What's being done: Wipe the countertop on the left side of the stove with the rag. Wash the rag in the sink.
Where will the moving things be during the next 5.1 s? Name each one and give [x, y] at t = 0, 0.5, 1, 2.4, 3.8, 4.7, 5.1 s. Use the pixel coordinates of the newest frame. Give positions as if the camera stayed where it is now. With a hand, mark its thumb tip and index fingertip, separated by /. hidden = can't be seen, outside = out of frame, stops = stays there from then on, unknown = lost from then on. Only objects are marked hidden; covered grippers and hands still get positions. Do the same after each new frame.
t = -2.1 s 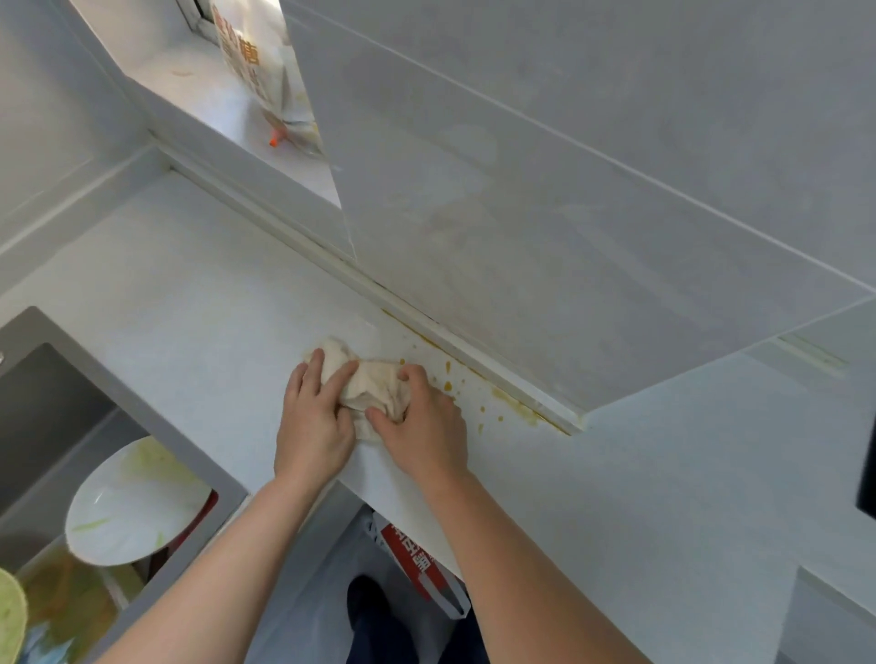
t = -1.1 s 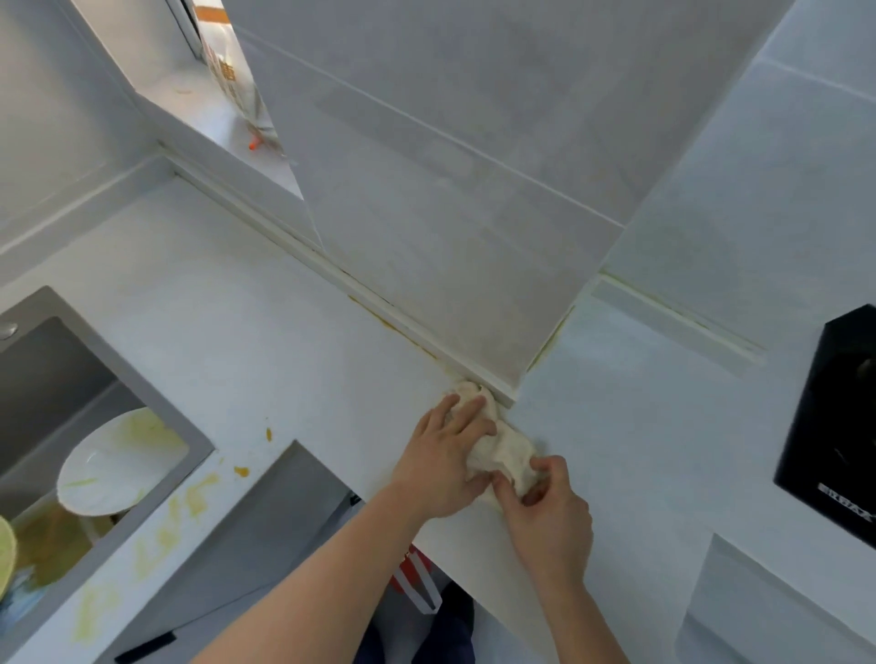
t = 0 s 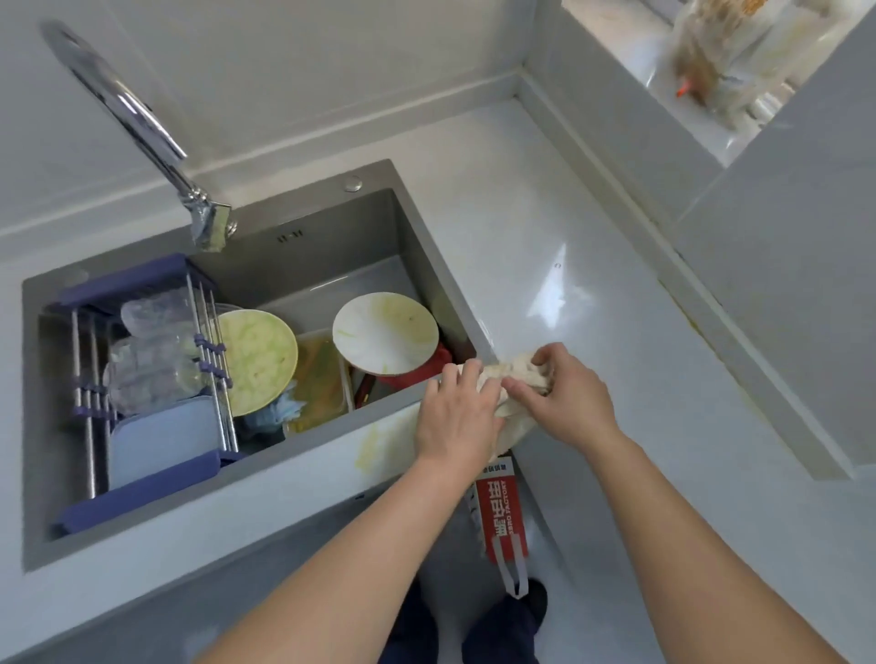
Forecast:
cream cloth rag: [512, 393] [359, 451] [377, 439] [820, 581] [241, 229] [251, 232] [202, 205]
chrome faucet lever handle: [209, 227] [209, 227] [209, 227] [209, 227] [209, 227] [168, 207] [137, 199]
left hand: [506, 413]/[492, 381] [345, 488]/[337, 462] [379, 472]/[365, 451] [764, 590]/[790, 544] [234, 241]/[262, 246] [217, 259]/[189, 196] [243, 222]/[213, 186]
right hand: [506, 379]/[535, 364] [356, 444]/[387, 411] [387, 429]/[411, 400] [817, 590]/[875, 581] [239, 248]/[259, 247] [252, 229]/[261, 192] [182, 196]/[183, 159]

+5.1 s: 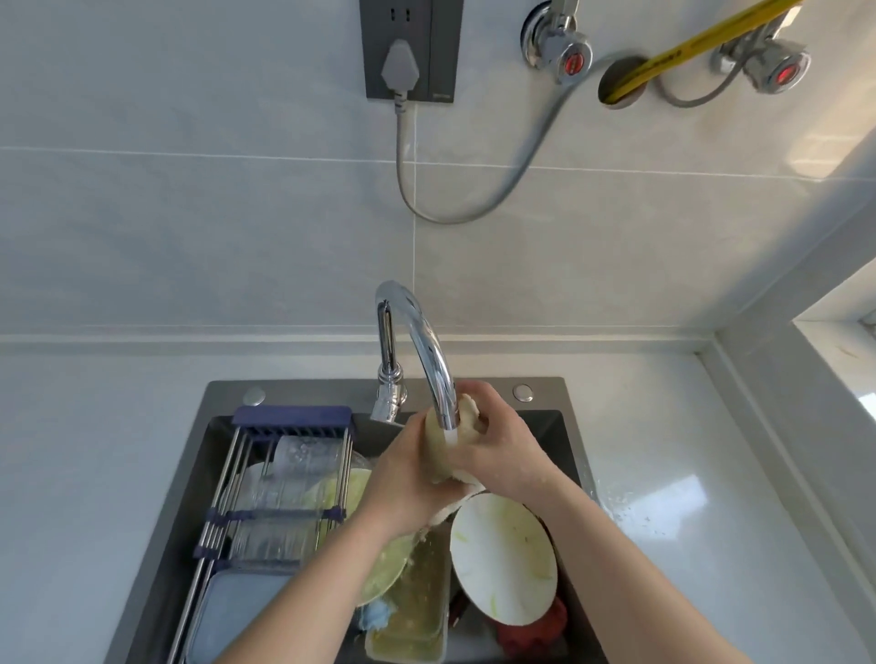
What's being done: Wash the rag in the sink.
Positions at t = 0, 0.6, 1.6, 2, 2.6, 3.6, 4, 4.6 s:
cream cloth rag: [449, 445] [452, 442] [439, 471] [461, 482] [443, 475] [443, 482] [445, 484] [441, 474]
left hand: [481, 479]/[457, 419] [470, 481]/[446, 440] [408, 434]/[429, 427] [440, 427]/[464, 429] [438, 431]/[437, 434] [434, 430]/[439, 453] [444, 435]/[445, 450] [440, 443]/[444, 449]
right hand: [446, 446]/[446, 393] [453, 424]/[462, 419] [448, 398]/[441, 421] [478, 401]/[460, 414] [472, 462]/[478, 480] [453, 448]/[465, 490] [464, 442]/[468, 494] [448, 496]/[460, 467]

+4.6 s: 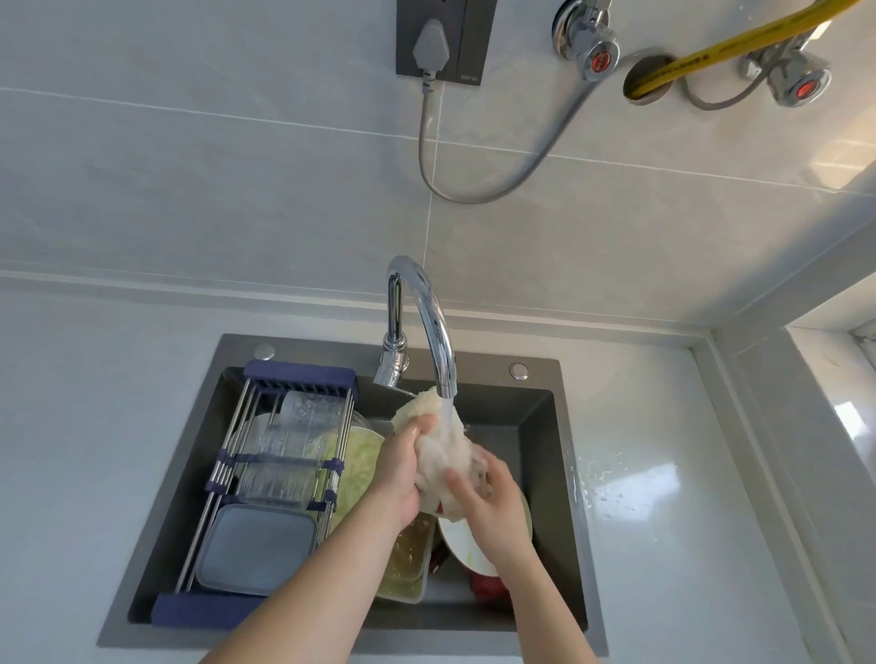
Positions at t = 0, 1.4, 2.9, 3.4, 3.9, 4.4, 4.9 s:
cream cloth rag: [438, 449] [456, 452] [438, 431] [440, 434] [433, 436] [434, 432] [448, 456]
left hand: [439, 421]/[442, 426] [444, 433]/[456, 429] [461, 411]/[459, 401] [459, 396]/[445, 411] [450, 399]/[439, 408] [407, 387]/[442, 403] [441, 397]/[463, 421]
right hand: [443, 470]/[456, 444] [482, 469]/[505, 445] [434, 467]/[440, 441] [422, 469]/[433, 464] [427, 469]/[443, 461] [430, 463]/[457, 416] [440, 456]/[444, 430]

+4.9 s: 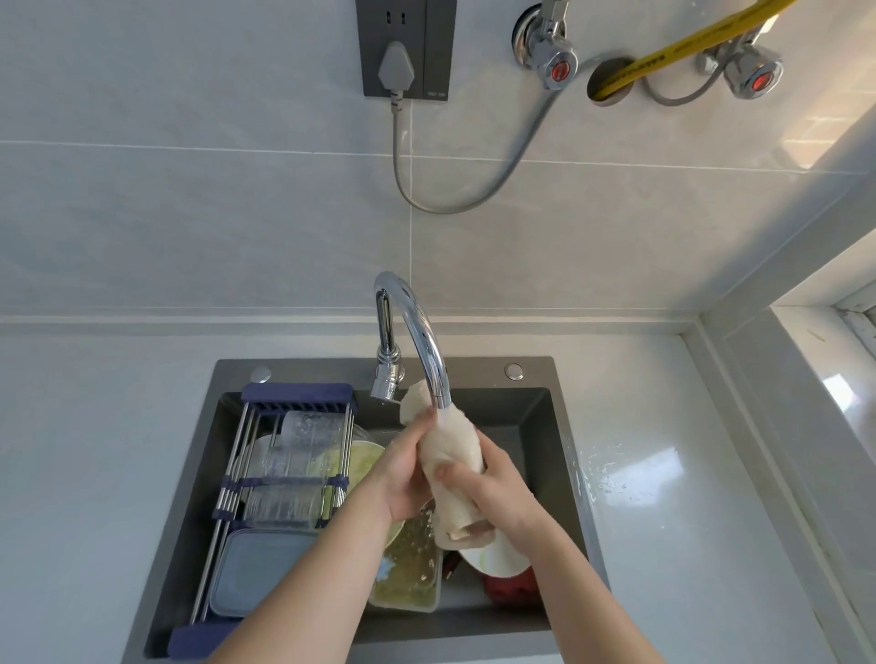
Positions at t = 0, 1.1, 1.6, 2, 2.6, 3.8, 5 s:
cream cloth rag: [449, 463] [438, 438] [438, 477] [478, 504] [469, 478] [480, 472] [475, 479]
left hand: [437, 405]/[461, 426] [448, 413]/[448, 392] [449, 436]/[436, 441] [422, 392]/[428, 404] [499, 476]/[492, 497] [465, 487]/[473, 448] [437, 475]/[457, 448]
right hand: [441, 464]/[443, 438] [412, 465]/[441, 440] [420, 488]/[425, 483] [465, 523]/[484, 529] [502, 529]/[499, 483] [483, 503]/[485, 443] [469, 515]/[475, 499]

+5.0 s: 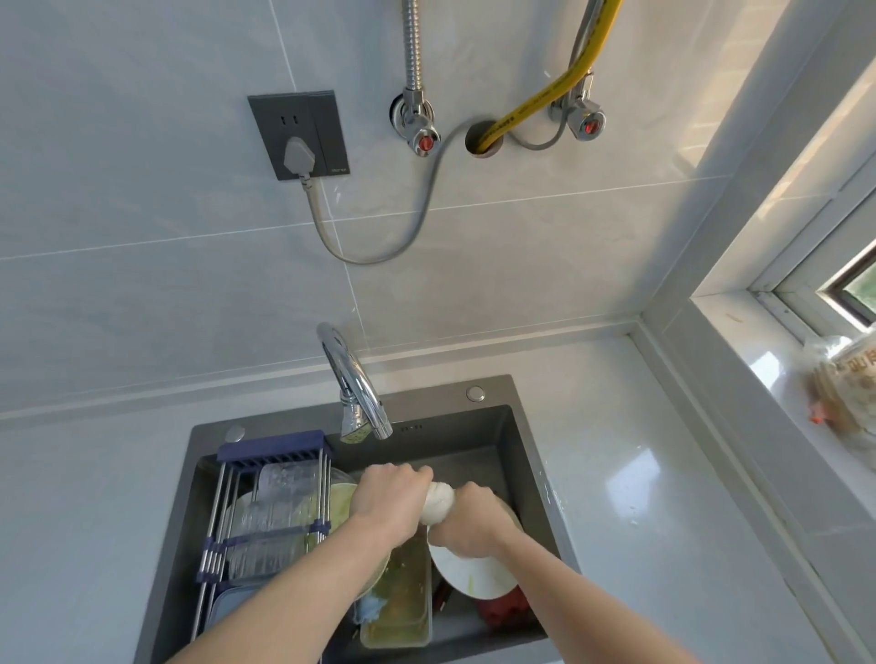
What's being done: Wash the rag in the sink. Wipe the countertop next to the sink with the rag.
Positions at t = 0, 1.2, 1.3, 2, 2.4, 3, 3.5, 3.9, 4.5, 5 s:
cream cloth rag: [437, 502] [433, 519] [441, 524] [462, 645] outside outside [809, 655] [787, 626] [813, 653] outside
left hand: [400, 504]/[416, 475] [406, 559]/[417, 502] [403, 579]/[413, 530] [456, 662]/[472, 639] outside outside [803, 629]/[809, 585] [806, 632]/[786, 562] [831, 643]/[799, 573] outside
right hand: [434, 538]/[441, 522] [438, 551]/[449, 515] [456, 544]/[467, 488] [495, 600]/[517, 603] outside outside outside [774, 648]/[810, 652] outside outside

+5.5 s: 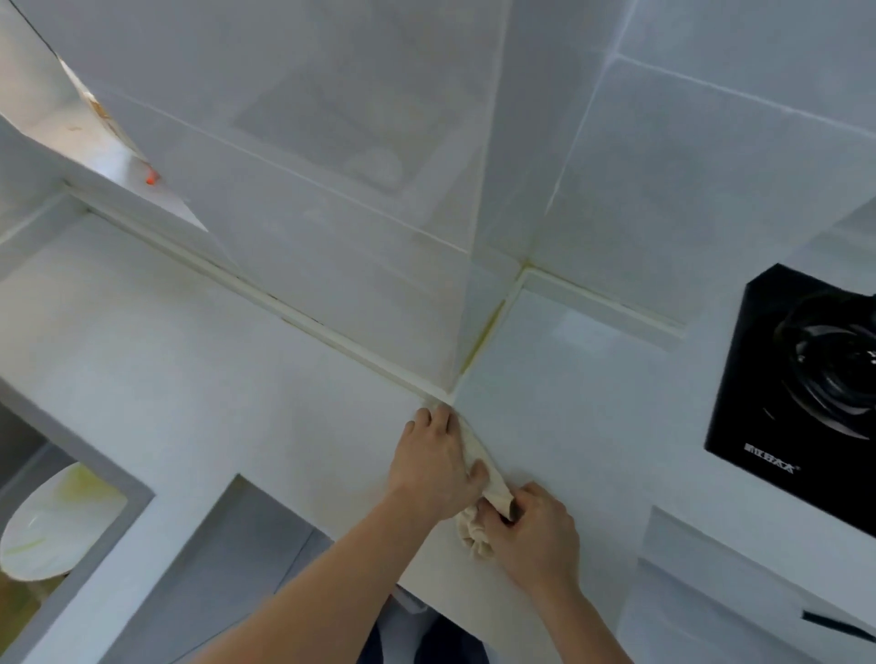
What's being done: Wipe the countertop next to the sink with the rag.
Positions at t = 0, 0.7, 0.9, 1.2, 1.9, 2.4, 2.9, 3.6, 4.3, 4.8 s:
cream cloth rag: [482, 482] [322, 407] [280, 357] [292, 360] [465, 472] [466, 463] [529, 460] [615, 336] [543, 306] [526, 340]
left hand: [483, 460]/[453, 423] [317, 403]/[278, 373] [276, 347]/[245, 317] [290, 335]/[273, 316] [458, 433]/[436, 409] [449, 460]/[431, 423] [506, 456]/[494, 431] [631, 339]/[608, 324] [554, 315]/[551, 311] [527, 351]/[532, 349]
right hand: [480, 503]/[505, 528] [335, 433]/[346, 434] [287, 377]/[299, 384] [291, 376]/[299, 391] [462, 491]/[479, 515] [446, 492]/[494, 427] [540, 429]/[552, 416] [639, 314]/[614, 325] [552, 263]/[550, 288] [531, 291]/[541, 310]

